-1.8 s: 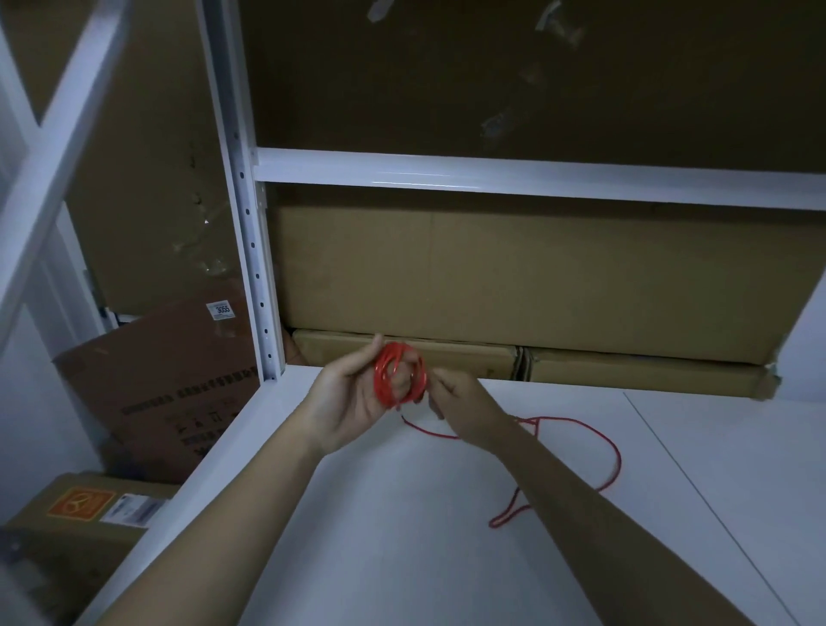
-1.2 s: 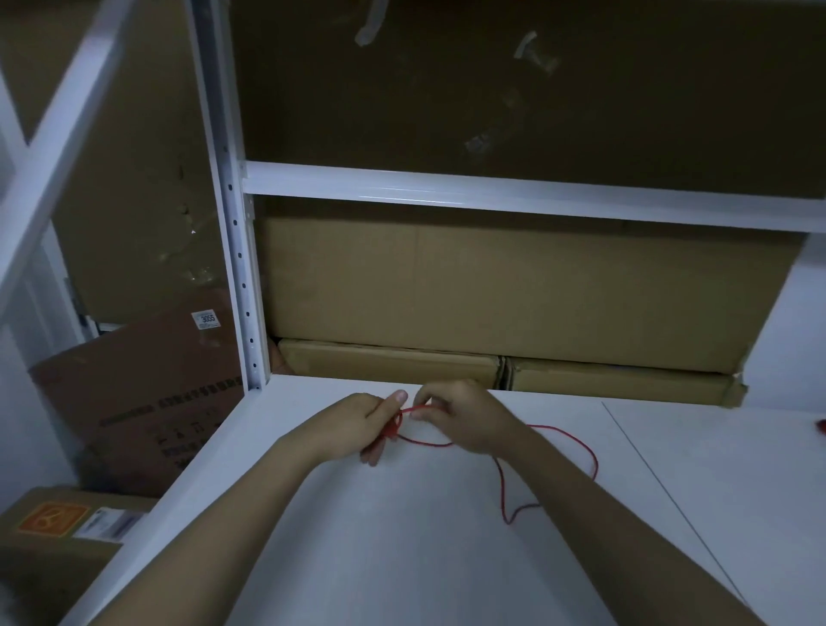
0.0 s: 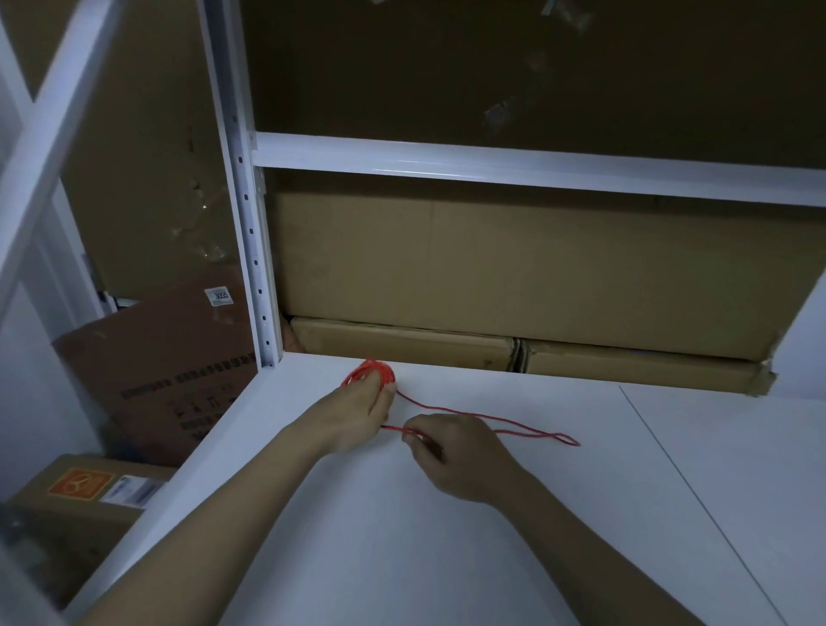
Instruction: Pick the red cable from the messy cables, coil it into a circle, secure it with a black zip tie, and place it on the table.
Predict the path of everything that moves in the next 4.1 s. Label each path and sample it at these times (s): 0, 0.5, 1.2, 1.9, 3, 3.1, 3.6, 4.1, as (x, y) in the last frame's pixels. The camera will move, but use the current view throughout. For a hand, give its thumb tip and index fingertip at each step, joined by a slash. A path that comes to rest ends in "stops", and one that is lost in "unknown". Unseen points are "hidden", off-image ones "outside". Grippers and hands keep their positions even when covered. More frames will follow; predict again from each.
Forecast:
red cable: (372, 376) (374, 384) (374, 442) (356, 366) (392, 421) (404, 446) (442, 455) (631, 497)
left hand: (394, 380)/(385, 406) (360, 345)/(407, 384) (388, 400)/(376, 467) (392, 373)/(367, 394) (403, 388)/(418, 421) (410, 403)/(423, 450) (463, 389)/(462, 482) (627, 428)/(654, 479)
right hand: (407, 434)/(405, 440) (422, 384)/(408, 390) (418, 390)/(412, 392) (406, 428)/(400, 433) (420, 481)/(418, 478) (418, 489)/(425, 489) (457, 438)/(441, 427) (665, 473)/(649, 497)

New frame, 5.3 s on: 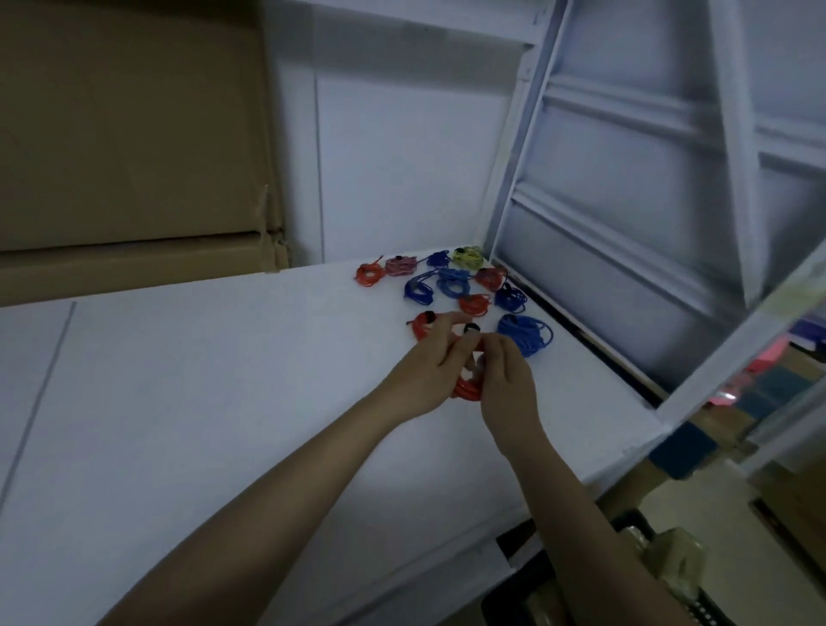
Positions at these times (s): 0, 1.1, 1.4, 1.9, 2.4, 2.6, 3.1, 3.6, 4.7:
red cable: (469, 381) (472, 341) (429, 372) (417, 353) (422, 349) (430, 351) (433, 352) (418, 360) (425, 369)
black cable tie strap: (471, 329) (509, 294) (460, 312) (418, 304) (406, 303) (426, 310) (449, 308) (436, 313) (435, 311)
left hand: (471, 326)/(477, 319) (446, 307)/(439, 311) (401, 316)/(397, 324) (366, 317)/(371, 298) (382, 334)/(366, 297) (404, 344)/(394, 310) (415, 348)/(416, 315) (402, 343)/(405, 320) (415, 349)/(412, 324)
right hand: (493, 343)/(469, 348) (469, 317)/(450, 304) (422, 353)/(412, 347) (411, 331)/(394, 333) (412, 332)/(404, 328) (422, 321)/(417, 323) (422, 320)/(424, 325) (423, 327)/(407, 323) (416, 341)/(409, 340)

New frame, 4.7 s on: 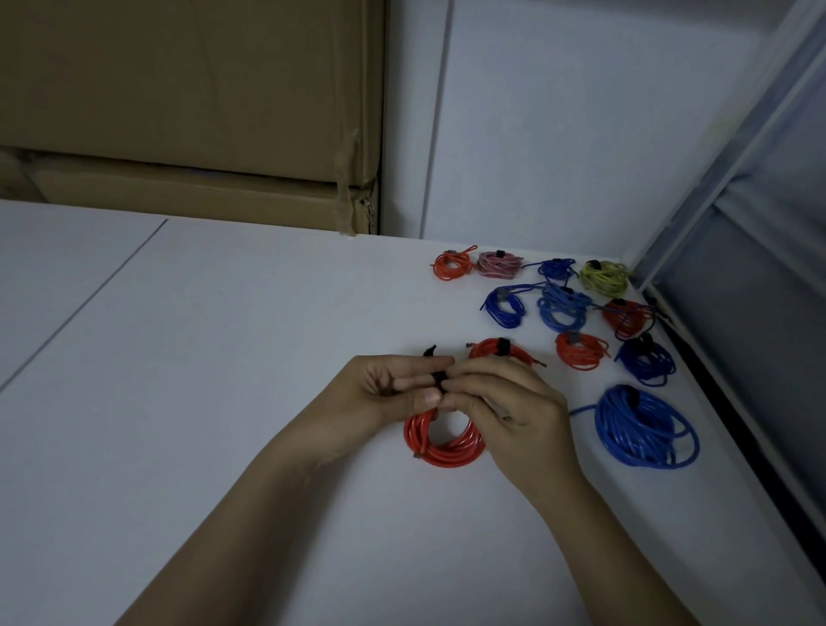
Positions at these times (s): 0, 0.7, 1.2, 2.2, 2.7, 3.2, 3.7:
red cable: (445, 431) (435, 415) (434, 414) (451, 409) (457, 408) (457, 415) (517, 439)
black cable tie strap: (438, 374) (429, 368) (430, 371) (445, 381) (443, 375) (439, 386) (516, 418)
left hand: (437, 399)/(455, 359) (425, 359)/(441, 332) (421, 358)/(436, 359) (440, 377)/(444, 374) (447, 388)/(448, 362) (451, 400)/(450, 383) (539, 469)/(517, 404)
right hand: (449, 386)/(443, 378) (435, 391)/(429, 360) (432, 386)/(432, 364) (450, 387)/(454, 366) (453, 390)/(452, 367) (462, 410)/(458, 367) (535, 433)/(539, 419)

